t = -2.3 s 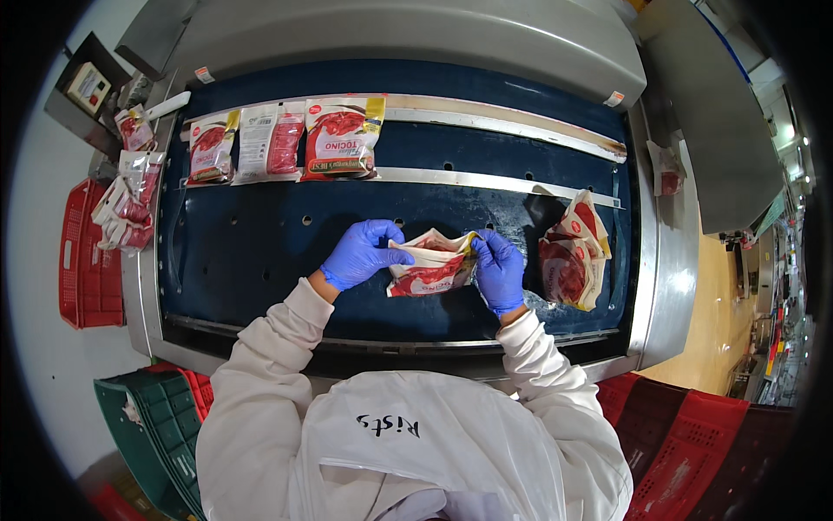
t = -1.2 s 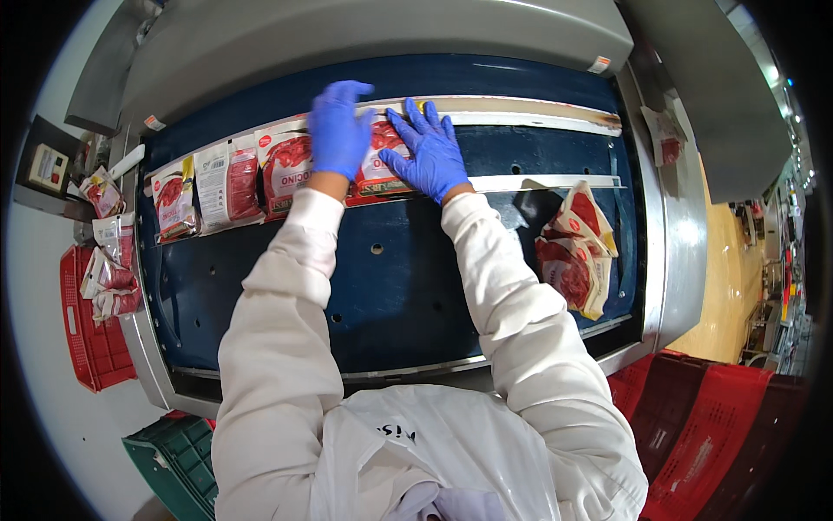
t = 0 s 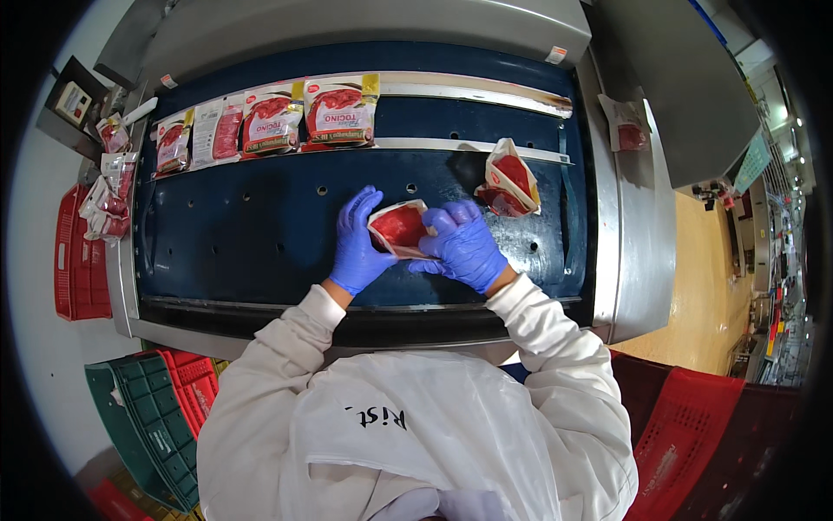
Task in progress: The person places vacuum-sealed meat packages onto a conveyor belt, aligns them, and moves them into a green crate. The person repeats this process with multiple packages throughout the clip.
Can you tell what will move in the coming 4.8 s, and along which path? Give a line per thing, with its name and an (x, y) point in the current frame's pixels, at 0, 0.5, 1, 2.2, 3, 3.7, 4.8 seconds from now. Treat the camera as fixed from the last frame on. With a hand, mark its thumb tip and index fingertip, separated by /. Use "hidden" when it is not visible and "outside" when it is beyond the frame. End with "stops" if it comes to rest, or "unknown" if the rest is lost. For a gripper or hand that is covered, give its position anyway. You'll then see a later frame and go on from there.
red and white tocino pouch: (401, 231) (406, 213) (416, 134) (420, 109) stops
red and white tocino pouch: (510, 180) (510, 180) (510, 180) (512, 169) (488, 211) (494, 144) (496, 117)
left hand: (413, 245)/(393, 207) (378, 196)/(373, 190) (389, 93)/(385, 93) (469, 208)/(457, 153) (459, 208)/(458, 187) (470, 106)/(464, 105) (418, 107)/(400, 86)
right hand: (418, 269)/(430, 244) (441, 194)/(445, 192) (447, 99)/(453, 106) (496, 180)/(510, 179) (518, 203)/(520, 186) (522, 114)/(524, 118) (691, 162)/(706, 186)

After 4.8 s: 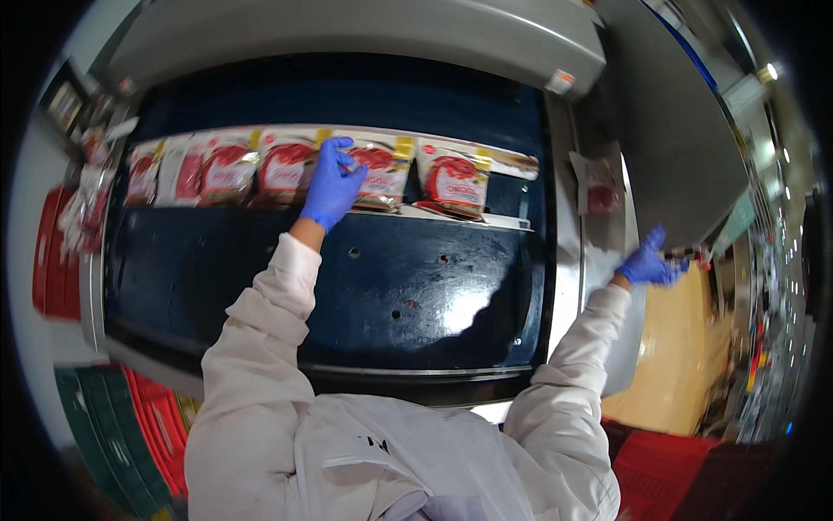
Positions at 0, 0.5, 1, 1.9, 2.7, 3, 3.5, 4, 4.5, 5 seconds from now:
tocino pouch with barcode label: hidden hidden hidden (119, 451) (119, 445) (100, 440) (105, 433) (101, 427) hidden (169, 287)
red and white tocino pouch: hidden hidden hidden hidden hidden hidden hidden (106, 404) (44, 375) (235, 271)
red and white tocino pouch: hidden hidden hidden hidden hidden hidden hidden (103, 391) (39, 355) (258, 240)
red and white tocino pouch: hidden hidden hidden hidden hidden hidden hidden hidden (59, 401) (307, 315)
left hand: (366, 169)/(350, 144) (225, 369)/(205, 357) (176, 488)/(164, 482) (109, 433)/(102, 426) (111, 424)/(110, 422) (98, 437)/(98, 436) (107, 422)/(105, 420) (99, 415)/(105, 419) unknown
right hand: (664, 227)/(678, 252) (659, 224)/(676, 238) (251, 274)/(252, 255) (66, 367)/(67, 366) (110, 427)/(116, 411) (107, 428)/(119, 422) (121, 409)/(133, 409) (123, 414)/(118, 410) (47, 379)/(62, 386) (249, 267)/(273, 268)

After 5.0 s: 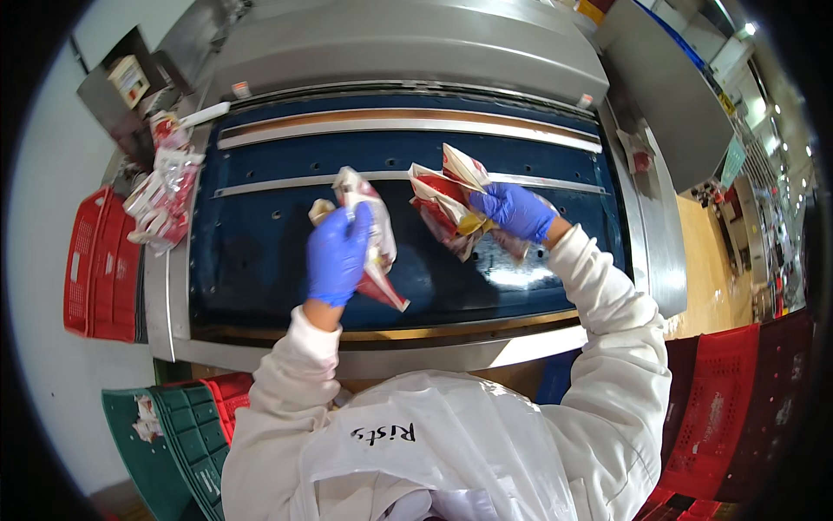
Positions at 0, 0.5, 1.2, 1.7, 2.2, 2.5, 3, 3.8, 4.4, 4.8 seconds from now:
tocino pouch with barcode label: (364, 232) (446, 223) (302, 247) (301, 240) (288, 224) (307, 221) (310, 219) (253, 164) (259, 157) (246, 148)
red and white tocino pouch: (377, 280) (437, 197) stops
red and white tocino pouch: (445, 208) (478, 190) stops
red and white tocino pouch: (467, 180) (506, 179) stops
red and white tocino pouch: (517, 234) (550, 181) stops
left hand: (366, 211)/(362, 222) (445, 261)/(410, 213) (325, 260)/(313, 224) (316, 240)/(308, 212) (293, 221)/(280, 218) (301, 220)/(286, 216) (299, 211)/(298, 208) (240, 141)/(235, 143) (274, 161)/(264, 130) (241, 165)/(238, 154)
right hand: (471, 199)/(469, 208) (453, 277)/(480, 239) (346, 250)/(345, 232) (355, 231)/(341, 221) (331, 218)/(333, 210) (366, 177)/(362, 171) (351, 190)/(352, 195) (282, 135)/(288, 134) (283, 126)/(292, 117) (415, 248)/(461, 242)

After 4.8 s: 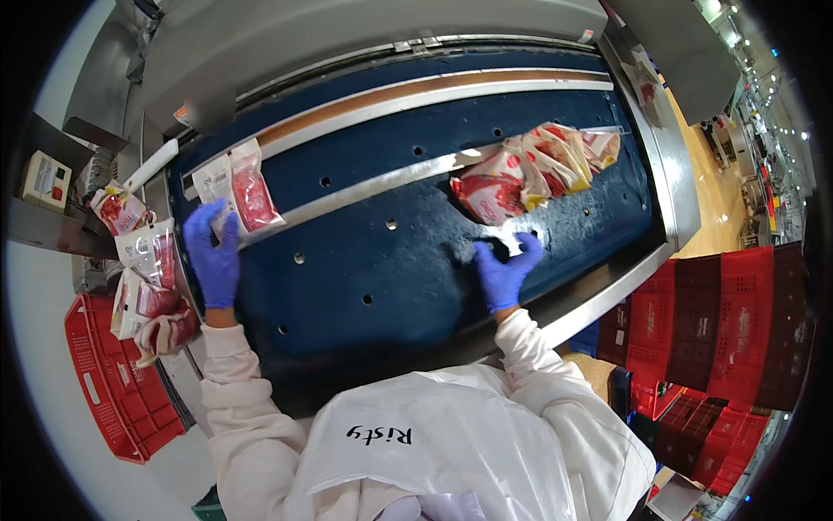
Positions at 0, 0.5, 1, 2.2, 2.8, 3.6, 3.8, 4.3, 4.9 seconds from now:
red and white tocino pouch: (491, 189) (425, 224) (382, 256) (335, 213) (305, 164) (309, 162) stops
red and white tocino pouch: (535, 171) (535, 171) (535, 171) (535, 171) (535, 171) (535, 171) (535, 171) (497, 189) (448, 237)
left hand: (229, 217)/(219, 205) (421, 258)/(381, 204) (373, 278)/(354, 241) (277, 200)/(278, 191) (265, 139)/(264, 141) (293, 149)/(269, 138) (318, 143)/(286, 120) (491, 244)/(457, 202) (433, 249)/(417, 226)
right hand: (474, 246)/(521, 228) (432, 233)/(438, 216) (411, 237)/(409, 228) (385, 182)/(390, 172) (320, 118)/(326, 96) (362, 177)/(355, 140) (527, 199)/(566, 175) (474, 226)/(490, 209) (476, 229)/(471, 200)

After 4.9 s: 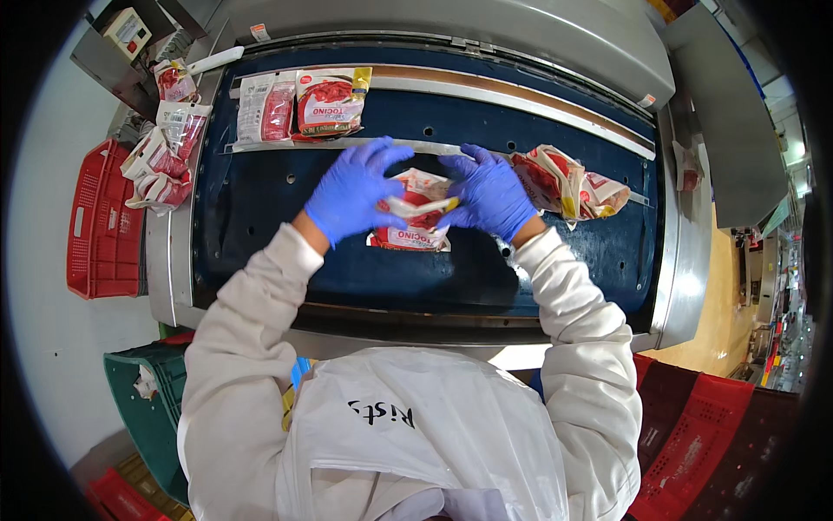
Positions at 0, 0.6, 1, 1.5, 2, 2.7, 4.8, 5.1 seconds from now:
red and white tocino pouch: (415, 211) (402, 156) (404, 110) (402, 109) stops
red and white tocino pouch: (551, 180) (551, 180) (551, 180) (551, 180) (547, 157) (471, 221) (464, 115) (481, 110)
left hand: (396, 215)/(390, 188) (367, 126)/(367, 128) (381, 70)/(376, 74) (366, 74)/(355, 50) (474, 199)/(466, 156) (467, 241)/(463, 208) (451, 91)/(434, 76) (519, 168)/(513, 148)
right hand: (446, 217)/(453, 190) (453, 130)/(456, 131) (440, 81)/(448, 75) (393, 106)/(405, 78) (516, 162)/(535, 169) (495, 236)/(497, 211) (480, 140)/(494, 119) (569, 214)/(590, 205)

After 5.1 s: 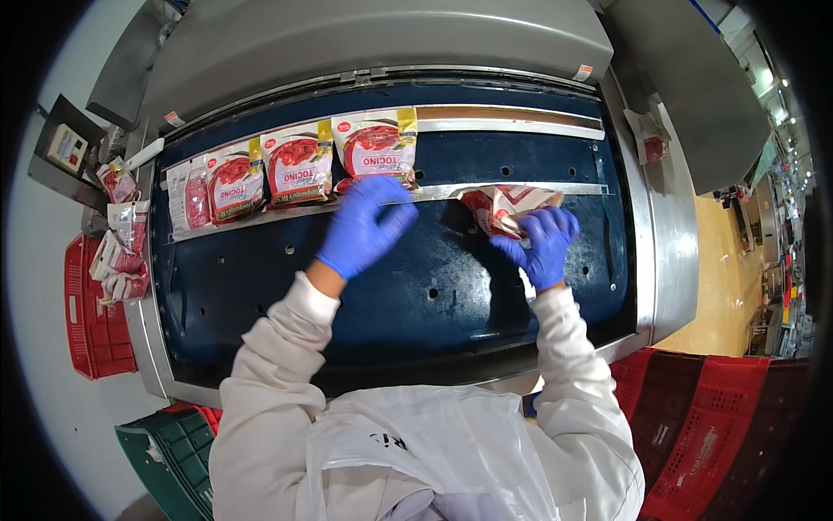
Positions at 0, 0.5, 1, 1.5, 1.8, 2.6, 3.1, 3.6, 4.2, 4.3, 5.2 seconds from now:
red and white tocino pouch: (512, 210) (498, 254) (492, 231) (486, 220) (482, 197) (450, 148) (464, 145) (455, 144) stops
tocino pouch with barcode label: (124, 287) (124, 287) (124, 287) (124, 287) (124, 287) (124, 287) (119, 288) (314, 204) (603, 205) (570, 218) (556, 211)
left hand: (412, 209)/(403, 187) (481, 250)/(473, 218) (462, 244)/(481, 207) (464, 201)/(461, 189) (449, 171)/(443, 172) (419, 114)/(406, 102) (126, 255)/(107, 271) (324, 209)/(305, 209) (583, 229)/(563, 180) (561, 238)/(547, 197) (539, 199)/(535, 196)
right hand: (492, 239)/(517, 222) (520, 269)/(522, 261) (519, 246)/(517, 225) (517, 194)/(515, 193) (516, 163)/(515, 164) (438, 172)/(437, 117) (458, 166)/(456, 114) (344, 249)/(353, 161) (656, 233)/(626, 171) (601, 226)/(581, 196) (593, 183)/(584, 187)

